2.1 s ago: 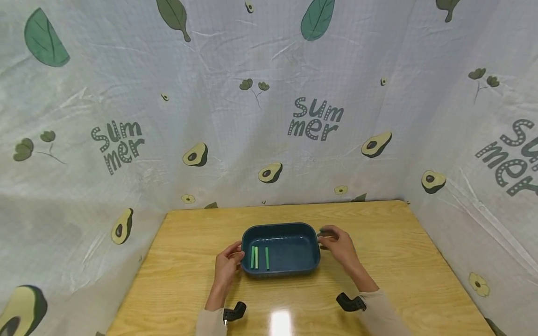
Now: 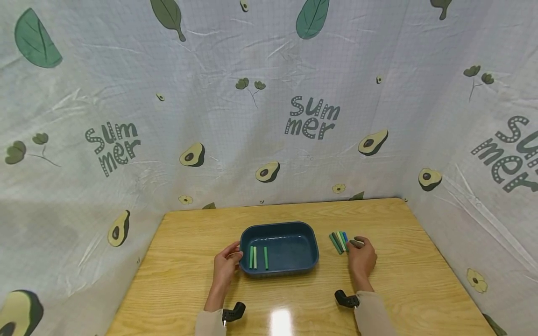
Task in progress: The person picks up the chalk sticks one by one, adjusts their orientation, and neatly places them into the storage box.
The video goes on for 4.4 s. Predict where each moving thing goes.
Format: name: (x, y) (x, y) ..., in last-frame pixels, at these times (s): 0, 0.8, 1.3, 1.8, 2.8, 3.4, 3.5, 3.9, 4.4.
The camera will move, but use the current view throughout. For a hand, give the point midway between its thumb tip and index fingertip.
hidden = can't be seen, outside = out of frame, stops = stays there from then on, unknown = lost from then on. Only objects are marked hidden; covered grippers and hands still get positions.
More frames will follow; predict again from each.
blue chalk stick: (346, 239) (346, 239) (347, 240) (353, 237) (351, 240) (338, 233) (334, 232) (322, 231) (301, 234)
right hand: (348, 239) (346, 241) (347, 240) (355, 236) (350, 236) (338, 227) (335, 226) (321, 226) (301, 229)

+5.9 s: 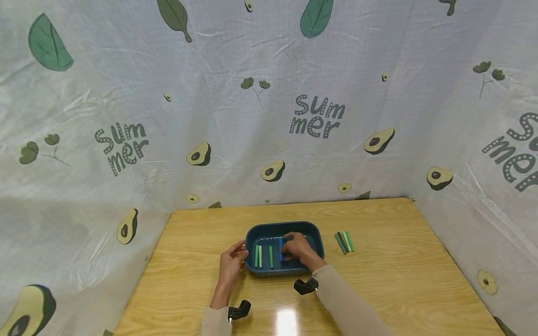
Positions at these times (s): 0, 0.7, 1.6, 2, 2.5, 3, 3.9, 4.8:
right hand: (279, 244) (280, 239) (311, 231) (330, 232) (344, 235) (350, 240) stops

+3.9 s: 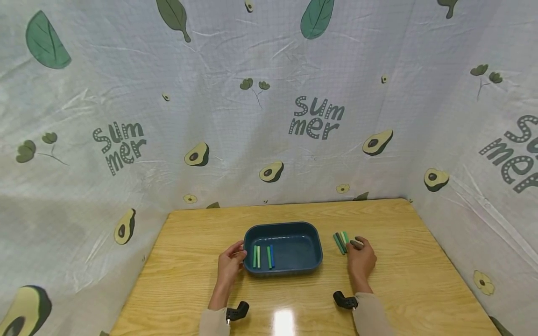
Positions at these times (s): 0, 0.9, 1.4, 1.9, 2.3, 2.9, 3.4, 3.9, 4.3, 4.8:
green chalk stick: (347, 240) (346, 241) (347, 241) (347, 239) (350, 242) (352, 245) (347, 241) (330, 235) (317, 236) (300, 235)
right hand: (348, 239) (346, 241) (348, 241) (349, 240) (348, 241) (352, 240) (346, 233) (329, 229) (316, 229) (299, 228)

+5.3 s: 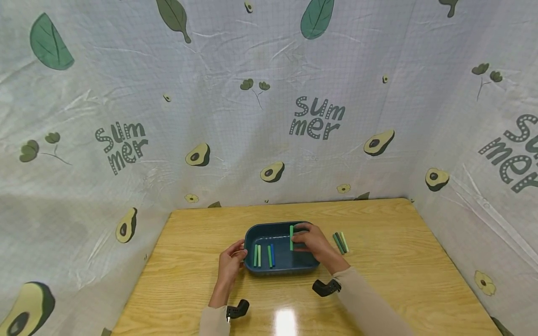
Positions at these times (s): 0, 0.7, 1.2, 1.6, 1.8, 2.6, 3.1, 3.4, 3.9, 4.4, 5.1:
green chalk stick: (292, 238) (283, 248) (280, 252) stops
right hand: (290, 232) (280, 243) (278, 247) (278, 245) (280, 241) (305, 234) (323, 235) (335, 235) (343, 235) (346, 237) (346, 241)

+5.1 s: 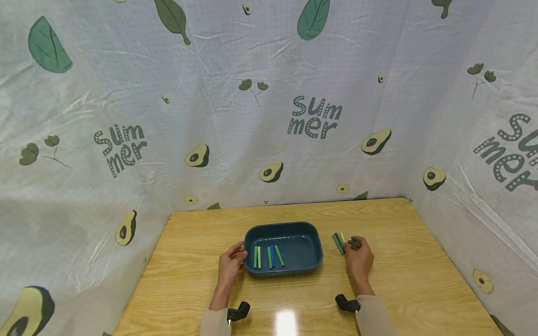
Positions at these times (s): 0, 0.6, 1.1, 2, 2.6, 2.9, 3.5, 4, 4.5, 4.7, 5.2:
pale yellow-green chalk stick: (343, 240) (343, 239) (342, 239) (343, 237) (345, 238) (343, 239) (340, 239) (331, 236) (313, 237) (307, 235) (293, 240)
right hand: (345, 240) (343, 241) (342, 241) (342, 238) (343, 238) (341, 237) (338, 232) (330, 230) (312, 231) (305, 230) (291, 234)

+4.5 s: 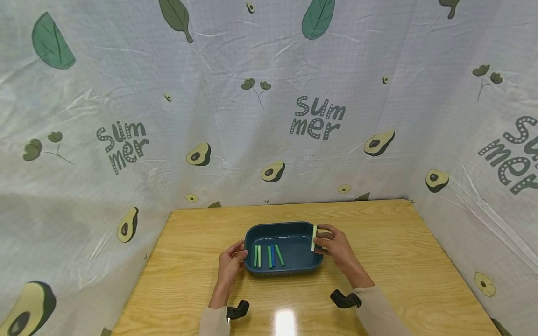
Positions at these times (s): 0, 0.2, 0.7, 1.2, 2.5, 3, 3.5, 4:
pale yellow-green chalk stick: (314, 238) (307, 236) (294, 240) (290, 247) (288, 252) stops
right hand: (312, 232) (306, 230) (291, 234) (287, 241) (298, 233) (315, 232) (331, 230) (343, 232)

